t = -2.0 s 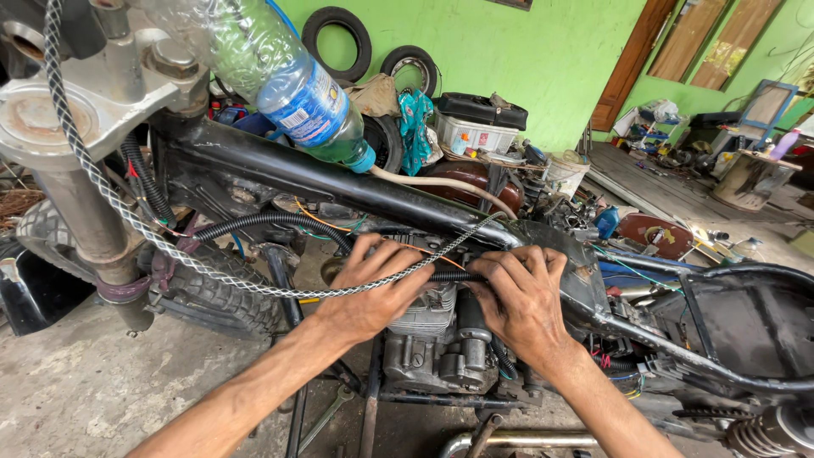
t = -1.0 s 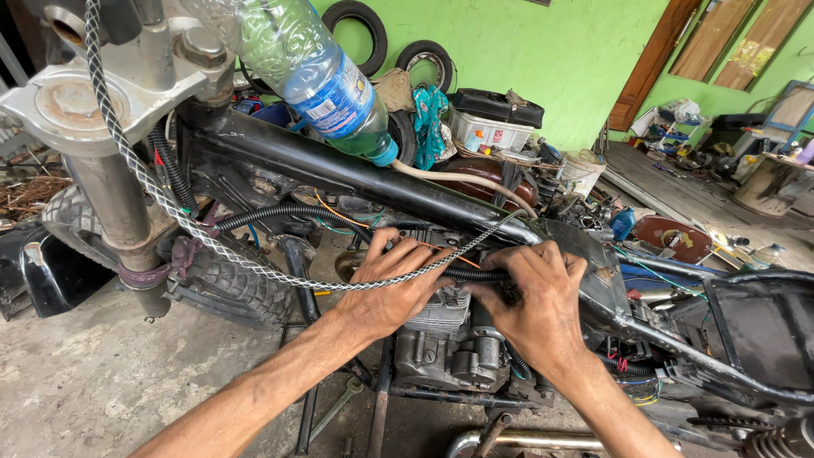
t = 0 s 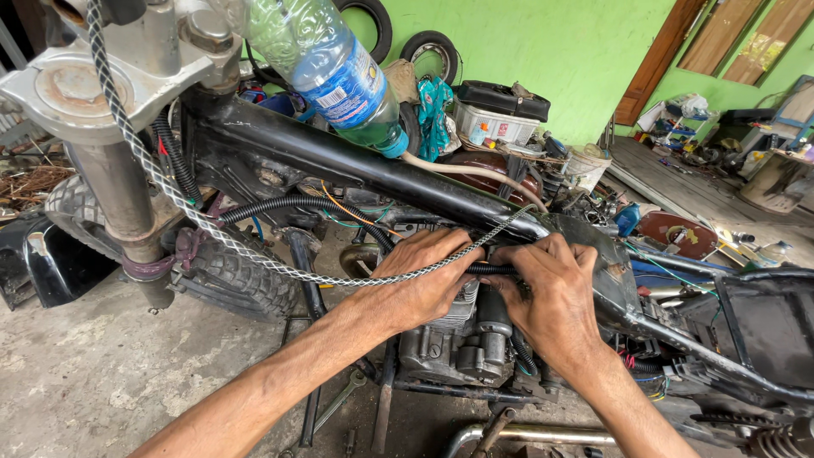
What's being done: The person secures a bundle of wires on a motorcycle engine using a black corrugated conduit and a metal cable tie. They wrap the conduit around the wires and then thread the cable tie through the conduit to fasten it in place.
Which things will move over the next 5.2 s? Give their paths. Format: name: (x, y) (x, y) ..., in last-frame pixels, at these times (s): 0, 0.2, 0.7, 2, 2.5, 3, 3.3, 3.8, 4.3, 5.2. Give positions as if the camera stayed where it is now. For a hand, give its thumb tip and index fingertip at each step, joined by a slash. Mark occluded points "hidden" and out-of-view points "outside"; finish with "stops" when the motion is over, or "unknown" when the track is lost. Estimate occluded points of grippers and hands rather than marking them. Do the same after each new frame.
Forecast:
black corrugated conduit with wires: (483, 268) (481, 265) (479, 268) (467, 268) stops
left hand: (469, 272)/(476, 257) (467, 270)/(476, 256) (464, 276)/(472, 252) (447, 277)/(446, 262) (449, 275)/(446, 260) (461, 277)/(468, 252) (461, 282)/(468, 249) (456, 277)/(460, 257) (458, 278)/(457, 261) (448, 282)/(468, 238)
right hand: (493, 280)/(497, 261) (487, 276)/(491, 261) (490, 279)/(494, 263) (476, 281)/(486, 261) (475, 279)/(480, 261) (476, 279)/(482, 263) (473, 278)/(480, 264) (472, 279)/(474, 261) (472, 282)/(474, 263) (464, 280)/(473, 263)

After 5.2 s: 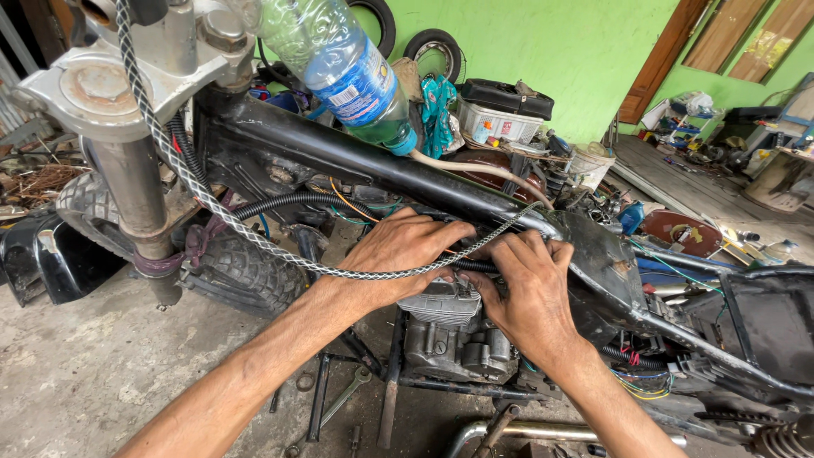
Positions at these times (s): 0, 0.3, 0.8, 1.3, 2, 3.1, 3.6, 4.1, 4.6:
black corrugated conduit with wires: (471, 265) (468, 263) (469, 263) (471, 263) (452, 260) (446, 255) stops
left hand: (454, 279)/(474, 235) (448, 272)/(473, 232) (459, 280)/(472, 245) (461, 271)/(473, 244) (440, 263)/(459, 227) (446, 267)/(462, 227) (451, 270)/(457, 237) (448, 267)/(460, 236) (468, 290)/(464, 231)
right hand: (469, 277)/(479, 260) (470, 273)/(480, 261) (474, 269)/(478, 258) (475, 269)/(476, 258) (455, 265)/(458, 255) (456, 264)/(466, 247) (459, 261)/(466, 245) (457, 264)/(457, 250) (459, 261)/(459, 244)

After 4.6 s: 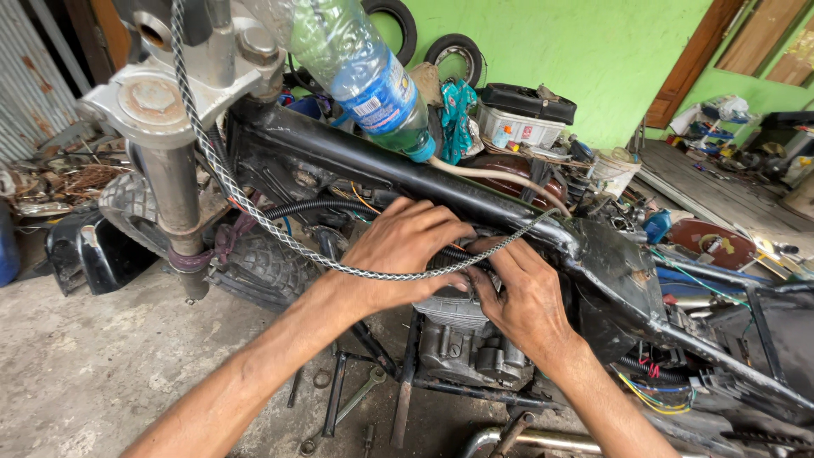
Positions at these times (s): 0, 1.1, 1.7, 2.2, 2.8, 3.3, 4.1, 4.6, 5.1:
black corrugated conduit with wires: (457, 254) (428, 242) (431, 243) (433, 238) (432, 244) (430, 241) stops
left hand: (476, 292)/(475, 235) (473, 269)/(466, 253) (475, 260)/(474, 252) (459, 257)/(464, 266) (481, 256)/(479, 249) (465, 254)/(471, 245) (459, 252)/(468, 240) (465, 252)/(466, 238) (472, 255)/(471, 248)
right hand: (470, 264)/(470, 248) (470, 280)/(478, 258) (485, 273)/(494, 258) (479, 274)/(493, 259) (494, 266)/(506, 265) (489, 266)/(498, 263) (486, 265)/(493, 255) stops

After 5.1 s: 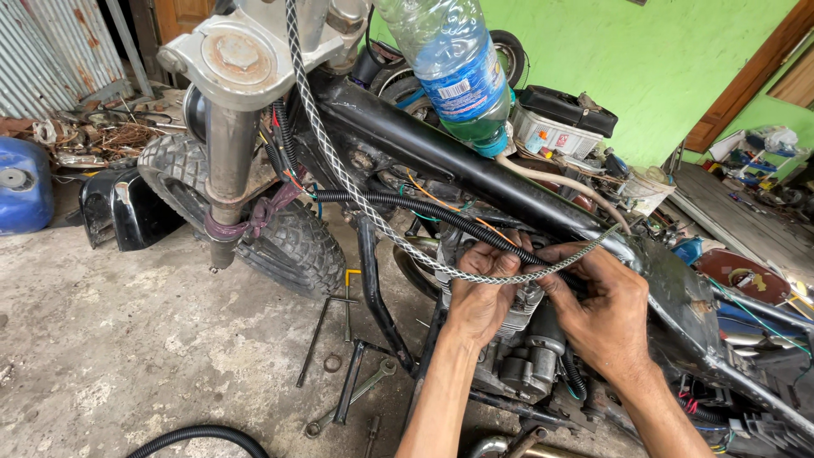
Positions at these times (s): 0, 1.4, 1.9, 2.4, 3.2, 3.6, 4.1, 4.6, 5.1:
black corrugated conduit with wires: (474, 230) (476, 231) (475, 236) (471, 239) (475, 240) (483, 235) (509, 245) (499, 240) (480, 226)
left hand: (517, 255)/(516, 248) (507, 249)/(510, 242) (501, 245)/(509, 239) (506, 247)/(505, 239) (497, 251)/(496, 240) (502, 255)/(501, 254) (497, 246)/(495, 230) (494, 237)/(495, 222) (471, 226)/(475, 204)
right hand: (537, 268)/(544, 258) (537, 268)/(543, 254) (535, 267)/(542, 251) (540, 267)/(544, 251) (539, 266)/(543, 252) (533, 270)/(534, 253) (540, 270)/(536, 251) (509, 253)/(503, 238) (497, 252)/(496, 227)

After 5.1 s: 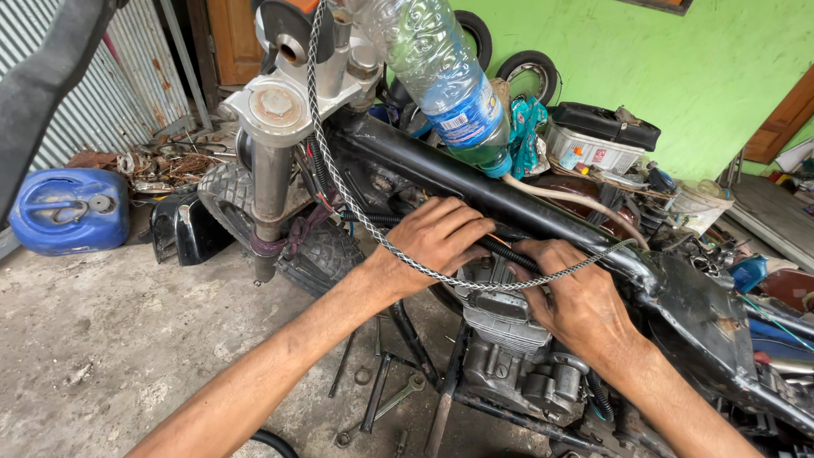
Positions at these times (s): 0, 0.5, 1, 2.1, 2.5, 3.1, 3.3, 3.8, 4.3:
black corrugated conduit with wires: (496, 247) (487, 248) (483, 246) stops
right hand: (513, 271)/(512, 248) (499, 264)/(497, 244) (492, 263)/(493, 246) (490, 257)/(493, 244) (488, 261)/(490, 245) (487, 259)/(494, 244) (487, 259)/(498, 247) (488, 255)/(491, 242) (489, 259)/(488, 244)

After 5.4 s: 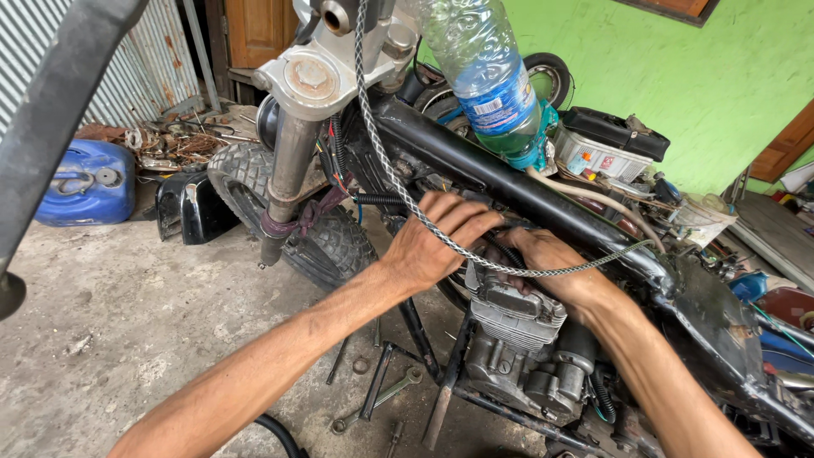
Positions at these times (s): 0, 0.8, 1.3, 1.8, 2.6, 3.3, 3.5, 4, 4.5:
black corrugated conduit with wires: (501, 244) (483, 230) (484, 234) (493, 242) (495, 239) (496, 242) (488, 236) (499, 246) (496, 246)
left hand: (480, 227)/(505, 215) (490, 214)/(487, 239) (482, 223)/(483, 241) (487, 228)/(487, 237) (487, 230)/(488, 236) (490, 226)/(489, 235) (488, 230)/(488, 240) stops
right hand: (504, 228)/(503, 255) (494, 235)/(489, 263) (495, 230)/(492, 259) (503, 238)/(501, 262) (503, 231)/(493, 257) (498, 227)/(492, 256) (495, 227)/(485, 252) (513, 236)/(511, 253) (494, 235)/(491, 257)

